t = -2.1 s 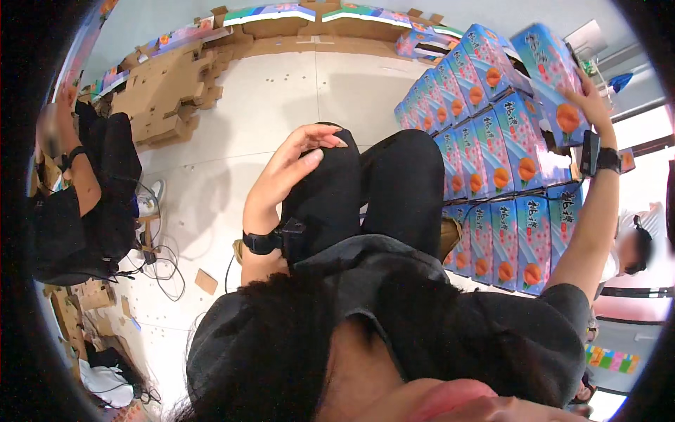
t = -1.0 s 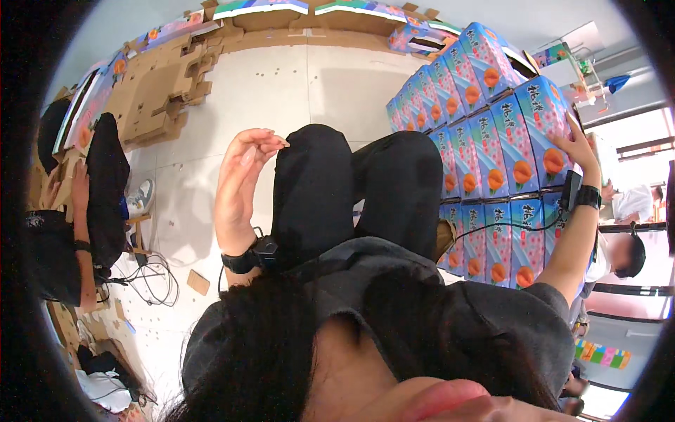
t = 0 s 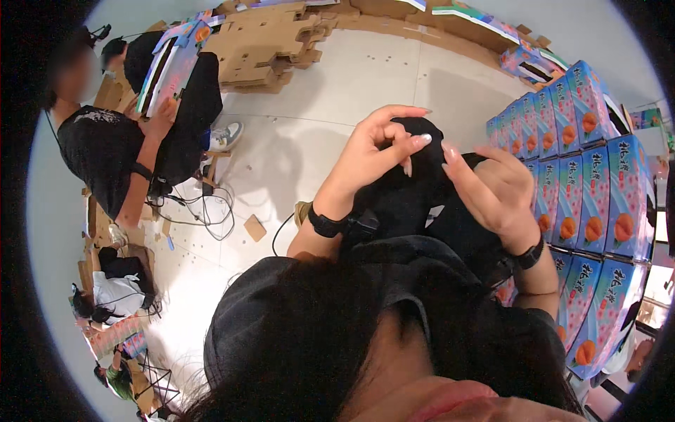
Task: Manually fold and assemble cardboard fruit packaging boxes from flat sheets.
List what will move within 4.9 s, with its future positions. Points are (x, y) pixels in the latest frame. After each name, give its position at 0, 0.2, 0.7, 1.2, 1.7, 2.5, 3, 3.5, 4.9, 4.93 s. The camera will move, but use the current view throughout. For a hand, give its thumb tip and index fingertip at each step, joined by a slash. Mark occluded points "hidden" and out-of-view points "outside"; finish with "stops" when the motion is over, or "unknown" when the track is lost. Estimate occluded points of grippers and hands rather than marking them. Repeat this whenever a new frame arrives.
blue peach-print cardboard box: (171, 65) (171, 65) (171, 65) (171, 65) (171, 65) (171, 65) (329, 114) (353, 53) (493, 129) (494, 131)
left hand: (416, 144)/(423, 113) (413, 116)/(416, 85) (450, 140)/(516, 147) (524, 261)/(559, 233) (485, 145)/(494, 105) (321, 128)/(303, 134) (326, 156)/(301, 162) (359, 102)/(336, 94) (421, 230)/(479, 200) (422, 226)/(482, 196)
right hand: (465, 175)/(445, 152) (459, 176)/(471, 156) (455, 204)/(454, 158) (543, 184)/(509, 143) (516, 195)/(463, 152) (498, 166)/(501, 157) (507, 162)/(507, 163) (495, 153)/(497, 152) (522, 225)/(532, 197) (523, 225)/(533, 198)

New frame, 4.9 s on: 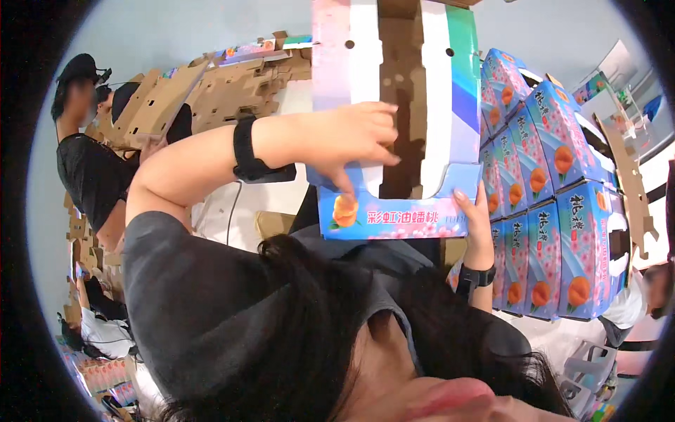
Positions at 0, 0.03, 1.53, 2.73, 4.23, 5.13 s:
blue peach-print cardboard box: (399, 116) (401, 117) (391, 129) (399, 116) (404, 119) (391, 126)
left hand: (346, 197)/(390, 164) (347, 194)/(393, 161) (325, 155)/(321, 129) (339, 173)/(330, 133) (319, 138)/(324, 106) (326, 170)/(315, 130)
right hand: (454, 190)/(462, 169) (455, 191)/(463, 169) (473, 185)/(482, 156) (486, 183)/(483, 164) (486, 191)/(498, 163) (473, 194)/(475, 169)

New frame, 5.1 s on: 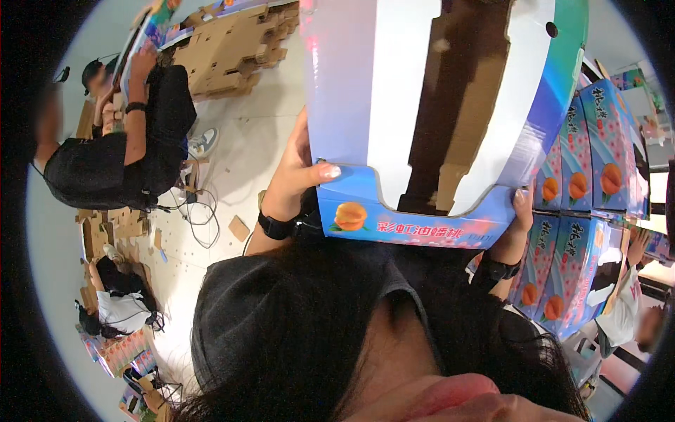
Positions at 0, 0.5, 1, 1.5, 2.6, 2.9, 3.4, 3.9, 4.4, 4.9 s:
blue peach-print cardboard box: (438, 121) (452, 78) (516, 91) (450, 148) (428, 151) stops
left hand: (341, 167)/(326, 99) (335, 175)/(336, 96) (363, 186)/(354, 78) (360, 211)/(357, 121) (356, 37)/(368, 17) (357, 31)/(366, 21) (362, 43)/(367, 33) (359, 45)/(370, 35) (356, 50)/(364, 36) (357, 51)/(362, 34)
right hand: (511, 193)/(513, 155) (514, 204)/(544, 146) unknown

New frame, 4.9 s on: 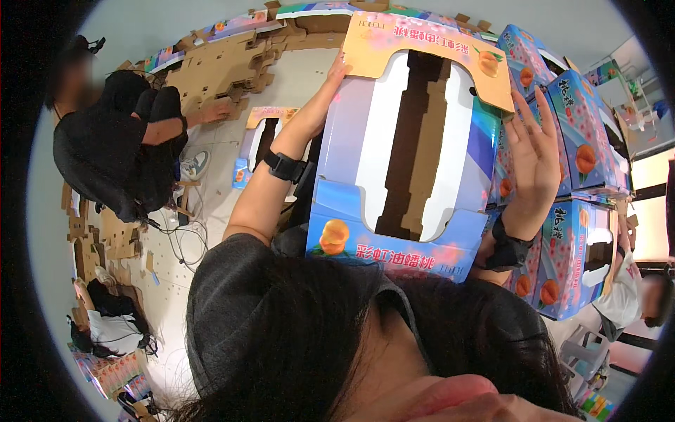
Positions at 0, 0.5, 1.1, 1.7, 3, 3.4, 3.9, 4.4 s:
blue peach-print cardboard box: (409, 150) (412, 152) (410, 152) (409, 153) (402, 124) (558, 97) (594, 132) (586, 137)
left hand: (342, 68)/(346, 54) (347, 66)/(352, 52) (353, 68)/(350, 51) (279, 122)/(303, 106) (247, 229)/(265, 134) (239, 227)/(262, 146) (249, 218)/(276, 153) (175, 304)/(201, 307)
right hand: (535, 126)/(534, 91) (515, 100)/(506, 86) (496, 105)/(480, 99) (502, 205)/(479, 188) (455, 222)/(464, 176) (601, 178)/(596, 159) (627, 170)/(624, 186) (614, 205)/(623, 194)

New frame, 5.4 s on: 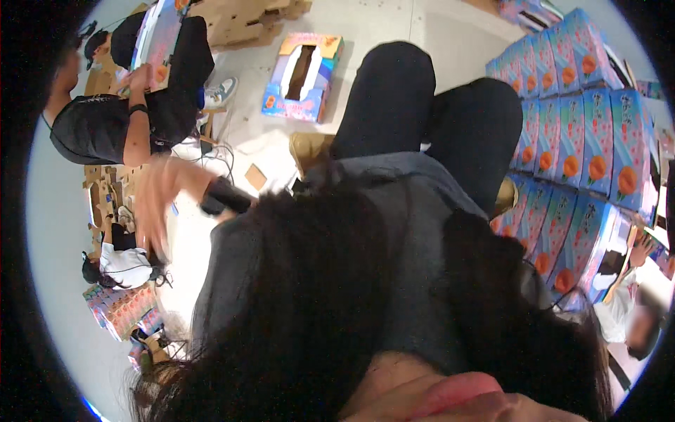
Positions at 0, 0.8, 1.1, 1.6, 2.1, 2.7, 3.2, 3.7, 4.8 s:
blue peach-print cardboard box: (302, 76) (302, 76) (312, 65) (330, 42) outside (504, 22) (508, 47) (492, 41) (544, 101)
left hand: (136, 190)/(145, 194) (319, 121)/(305, 97) (325, 111)/(299, 90) (338, 69)/(308, 54) (420, 5)/outside (481, 147)/(473, 76) (346, 104)/outside (340, 86)/outside (366, 123)/(367, 28)
right hand: (431, 348)/(399, 348) (503, 198)/(501, 217) (496, 239)/(498, 253) (495, 181)/(496, 207) (503, 135)/(511, 111) (483, 98)/(511, 64) (483, 126)/(494, 86) (486, 120)/(494, 81) (604, 170)/(599, 134)

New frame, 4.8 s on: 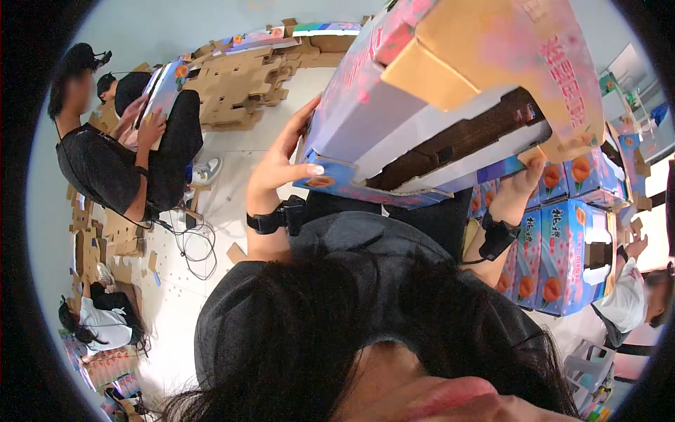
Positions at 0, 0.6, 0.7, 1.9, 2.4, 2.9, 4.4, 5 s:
blue peach-print cardboard box: (448, 116) (441, 108) (442, 107) (351, 111) (388, 105) (616, 106) (573, 120) (578, 137)
left hand: (320, 177)/(316, 106) (322, 140)/(311, 39) (332, 130)/(306, 34) (278, 57)/(249, 51) (263, 79)/(263, 62) (290, 98)/(292, 89) (312, 117)/(315, 111) (329, 126)/(334, 122)
right hand: (539, 155)/(529, 132) (533, 160)/(528, 126) (533, 155)/(530, 123) (401, 192)/(404, 169) (425, 188)/(432, 153) (631, 122)/(645, 101) (578, 125)/(592, 120) (578, 139)/(596, 144)

